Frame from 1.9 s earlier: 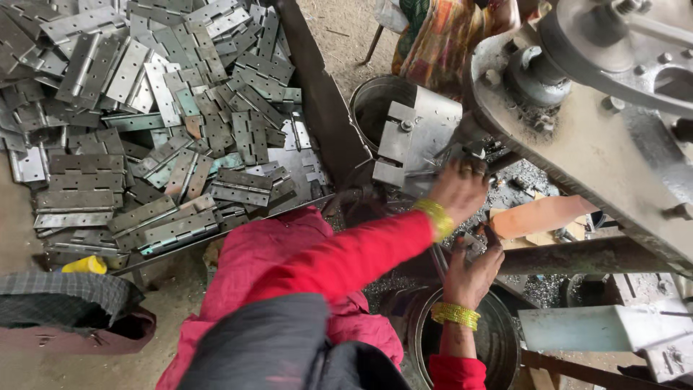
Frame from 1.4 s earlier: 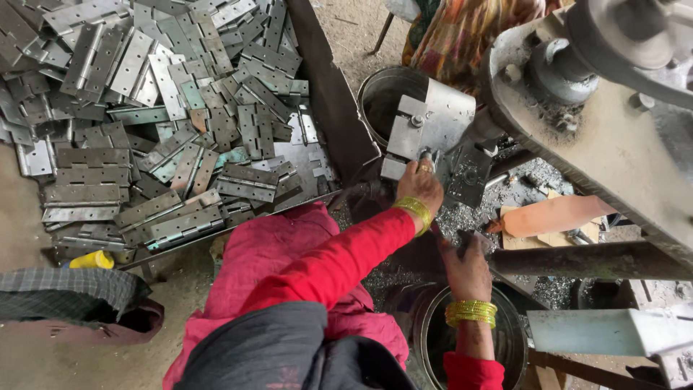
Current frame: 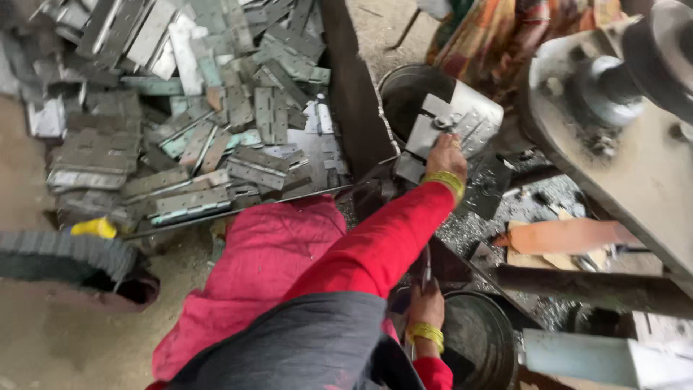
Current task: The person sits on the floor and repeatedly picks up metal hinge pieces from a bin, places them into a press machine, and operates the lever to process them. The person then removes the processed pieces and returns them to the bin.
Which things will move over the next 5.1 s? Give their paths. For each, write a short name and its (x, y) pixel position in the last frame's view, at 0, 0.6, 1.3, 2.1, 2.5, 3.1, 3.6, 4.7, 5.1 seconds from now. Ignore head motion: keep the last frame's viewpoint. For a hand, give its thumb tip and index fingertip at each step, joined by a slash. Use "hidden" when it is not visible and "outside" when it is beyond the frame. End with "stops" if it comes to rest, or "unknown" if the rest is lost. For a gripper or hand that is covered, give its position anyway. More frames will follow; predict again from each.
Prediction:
metal lever handle: (426, 265) (440, 249) (458, 233) (442, 249) (435, 255) (434, 261) (440, 256) (440, 257) (432, 258)
steel hinge: (258, 168) (256, 155) (310, 167) (442, 166) (444, 165) (446, 166) (453, 155) (459, 137) (463, 129)
left hand: (445, 148)/(447, 133) (267, 169)/(284, 146) (319, 178)/(320, 164) (444, 197)/(437, 192) (441, 194)/(438, 184) (440, 191)/(438, 173) (434, 153)/(449, 153) (439, 152)/(434, 148) (443, 162)/(443, 158)
right hand: (422, 278)/(433, 278) (431, 268)/(454, 270) (454, 233)/(479, 235) (432, 268)/(445, 266) (426, 271)/(435, 274) (425, 270)/(431, 276) (426, 274)/(432, 280) (428, 275)/(439, 277) (422, 276)/(439, 280)

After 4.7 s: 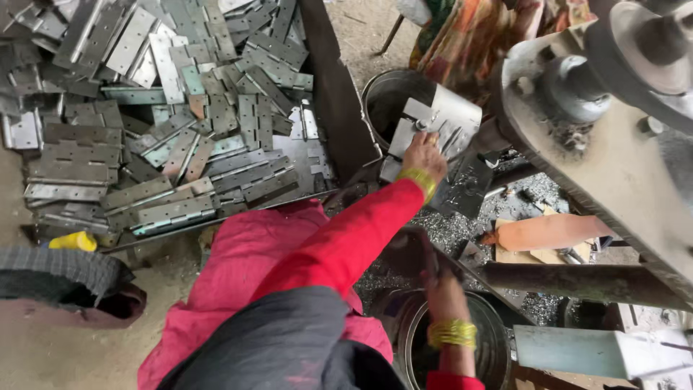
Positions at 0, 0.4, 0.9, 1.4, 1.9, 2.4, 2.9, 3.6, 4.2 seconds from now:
steel hinge: (442, 139) (445, 131) (438, 175) (435, 172) (438, 173) (425, 170) (430, 152) (440, 135) (452, 128)
left hand: (423, 153)/(419, 150) (428, 163)/(428, 160) (425, 195)/(432, 189) (430, 191)/(429, 186) (435, 202)/(431, 188) (427, 203)/(424, 186) (416, 177)/(411, 181) (441, 155)/(440, 153) (319, 175)/(322, 166)
right hand: (418, 276)/(429, 278) (412, 277)/(429, 280) (460, 247)/(507, 241) (458, 250)/(478, 245) (457, 248)/(471, 243) (447, 250)/(461, 247) (421, 273)/(429, 277) (419, 277)/(426, 280) (408, 272)/(422, 279)

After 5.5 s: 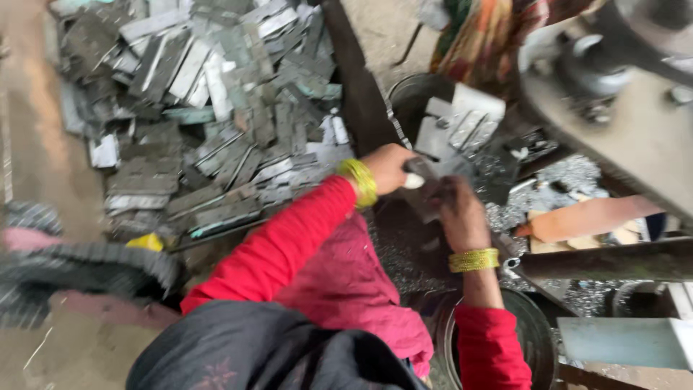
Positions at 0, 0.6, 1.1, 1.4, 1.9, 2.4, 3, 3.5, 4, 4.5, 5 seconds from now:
metal lever handle: hidden (461, 247) (454, 256) (465, 247) (449, 260) (464, 251) (466, 250) (463, 249) (454, 260) (466, 247) (457, 254)
steel hinge: (424, 190) (454, 168) (457, 162) (461, 153) (464, 141) (469, 132) (460, 185) (459, 169) (458, 164) (456, 159) (461, 148)
left hand: (417, 195)/(427, 182) (447, 207)/(444, 204) (442, 168)/(444, 165) (448, 156)/(455, 160) (448, 149)/(454, 153) (459, 164)/(450, 165) (452, 202)/(459, 187) (457, 182)/(465, 184) (449, 160)/(454, 158) (444, 158)/(450, 158) (440, 148)/(452, 149)
right hand: (445, 196)/(447, 182) (460, 266)/(473, 256) (447, 271)/(450, 278) (453, 266)/(463, 271) (456, 268)/(464, 277) (454, 272)/(463, 278) (484, 246)/(522, 241) (458, 257)/(479, 252) (448, 271)/(457, 284) (455, 267)/(464, 276) (453, 267)/(463, 277)

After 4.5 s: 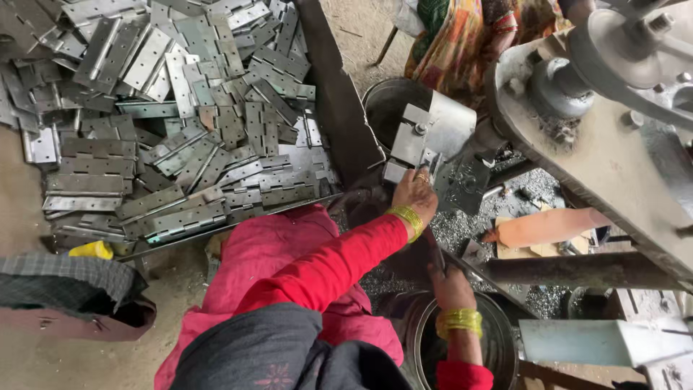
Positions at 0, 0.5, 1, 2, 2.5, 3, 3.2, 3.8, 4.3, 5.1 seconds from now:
metal lever handle: (435, 251) (427, 258) (421, 264) (428, 256) (419, 258) (423, 259) (431, 261) (425, 263) (437, 251) (434, 254)
steel hinge: (429, 166) (434, 155) (442, 145) (446, 134) (446, 134) (446, 134) (446, 134) (446, 134) (446, 134) hidden
steel hinge: hidden hidden hidden hidden (246, 183) (425, 182) (432, 180) (428, 169) (435, 148) (441, 137)
left hand: (417, 164)/(422, 164) (413, 153)/(424, 155) (421, 134)/(433, 136) (406, 171)/(412, 153) (265, 189)/(260, 177) (403, 195)/(413, 182) (426, 209)/(431, 197) (423, 197)/(421, 197) (419, 152)/(429, 156) (436, 159)/(433, 162)

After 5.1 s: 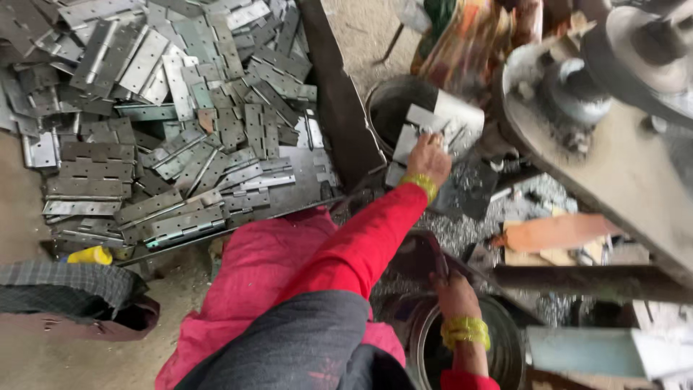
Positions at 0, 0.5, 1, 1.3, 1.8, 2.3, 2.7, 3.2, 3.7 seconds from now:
metal lever handle: (439, 258) (444, 245) (469, 274) (469, 274) (446, 254) (432, 265) (431, 269) (432, 265) (425, 265)
steel hinge: (447, 136) (443, 167) (458, 204) (455, 225) (432, 176) (437, 171) (439, 160) (444, 148) (448, 146)
left hand: (442, 160)/(438, 163) (414, 179)/(416, 164) (434, 217)/(441, 190) (439, 212)/(439, 199) (430, 205)/(429, 200) (431, 175)/(434, 179) (425, 156)/(433, 161) (425, 153)/(436, 155) (427, 138)/(431, 139)
right hand: (426, 284)/(434, 289) (445, 257)/(461, 260) (460, 223)/(469, 208) (485, 228)/(482, 222) (440, 257)/(455, 253) (423, 280)/(436, 279) (419, 279)/(429, 284) (426, 275)/(437, 278) (420, 278)/(427, 285)

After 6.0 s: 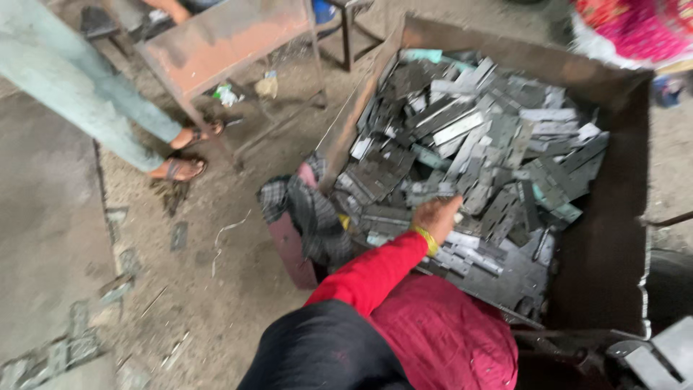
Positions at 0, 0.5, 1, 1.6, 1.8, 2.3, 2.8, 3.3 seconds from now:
steel hinge: (453, 211) outside outside outside outside outside outside outside
left hand: (458, 227)/(464, 213) (573, 380)/(577, 376) outside outside (677, 388)/outside outside outside outside

